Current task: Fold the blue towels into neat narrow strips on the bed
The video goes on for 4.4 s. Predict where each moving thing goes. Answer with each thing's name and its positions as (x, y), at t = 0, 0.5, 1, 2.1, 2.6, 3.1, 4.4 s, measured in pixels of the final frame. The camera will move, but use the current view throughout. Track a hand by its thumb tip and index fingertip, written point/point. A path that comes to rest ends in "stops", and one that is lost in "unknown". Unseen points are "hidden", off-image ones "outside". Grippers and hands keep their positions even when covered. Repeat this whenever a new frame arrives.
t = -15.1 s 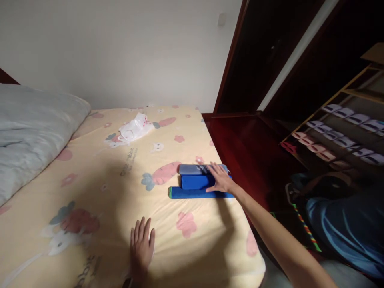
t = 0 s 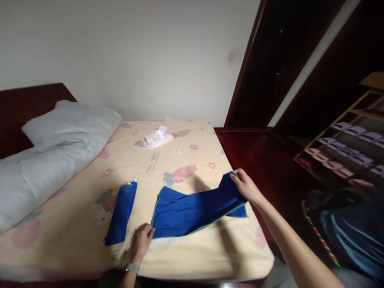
blue towel with green trim: (195, 210) (198, 164) (198, 212) hidden hidden (199, 220) (203, 225)
small royal blue cloth: (121, 213) (121, 213) (121, 213) (110, 211) (105, 205) (124, 193) (188, 207)
royal blue towel: hidden hidden hidden (112, 221) (112, 221) (112, 221) (126, 203)
right hand: (229, 171)/(232, 175) (279, 142)/(282, 143) (250, 220)/(251, 223) unknown

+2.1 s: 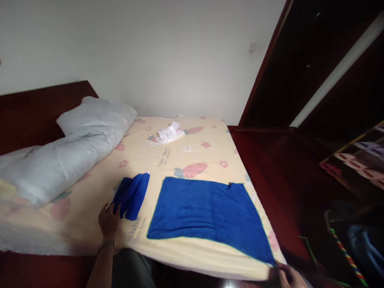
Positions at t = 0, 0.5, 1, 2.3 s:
small royal blue cloth: (127, 196) (125, 190) (141, 181) (198, 201)
left hand: (120, 204)/(117, 203) (116, 166)/(117, 166) (128, 159)/(129, 160) (144, 205)/(141, 201)

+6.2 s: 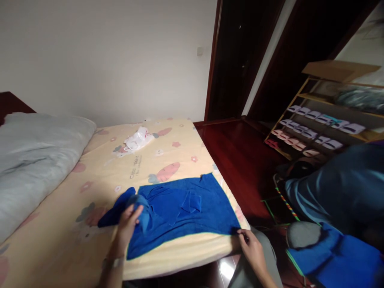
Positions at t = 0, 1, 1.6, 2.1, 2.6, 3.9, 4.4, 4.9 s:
blue towel with green trim: (183, 216) (183, 216) (183, 216) (183, 216) (184, 209) (113, 221) (96, 225) (86, 229)
lighter blue stained towel: (138, 210) (183, 237) (185, 252) (178, 227) (188, 236) (205, 233) (207, 234) (204, 232)
royal blue towel: (117, 210) (117, 210) (117, 210) (117, 210) (120, 213) (35, 249) stops
left hand: (143, 206)/(142, 211) (178, 225)/(175, 235) (176, 236)/(176, 241) (127, 209)/(126, 216) (140, 215)/(126, 216) (141, 221)/(141, 218) (103, 218)/(101, 218) (187, 250)/(185, 231)
right hand: (239, 234)/(236, 233) (188, 231)/(188, 215) (188, 243)/(187, 231) (226, 222)/(223, 224) (230, 227)/(228, 227) (234, 218)/(229, 214) (243, 222)/(238, 216) (232, 221)/(226, 216)

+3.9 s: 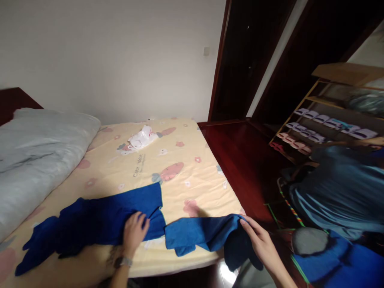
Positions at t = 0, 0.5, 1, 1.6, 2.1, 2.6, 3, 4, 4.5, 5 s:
blue towel with green trim: (117, 218) (100, 220) (90, 224) stops
lighter blue stained towel: (210, 234) (211, 235) (208, 232) (211, 226) (187, 235) (179, 241) (183, 220) (178, 219) (181, 217) (183, 215)
left hand: (144, 219)/(144, 216) (107, 214)/(105, 214) (190, 250)/(188, 231) (189, 235)/(191, 232) (112, 234)/(108, 231) (129, 202)/(126, 203) (138, 195)/(139, 196) (136, 242)/(129, 229) (135, 245)/(128, 231) (132, 244)/(126, 236)
right hand: (241, 221)/(235, 216) (250, 225)/(243, 219) (238, 223)/(231, 218) (257, 215)/(249, 202) (269, 235)/(273, 237) (231, 197)/(228, 199) (217, 186)/(216, 185) (227, 205)/(226, 200) unknown

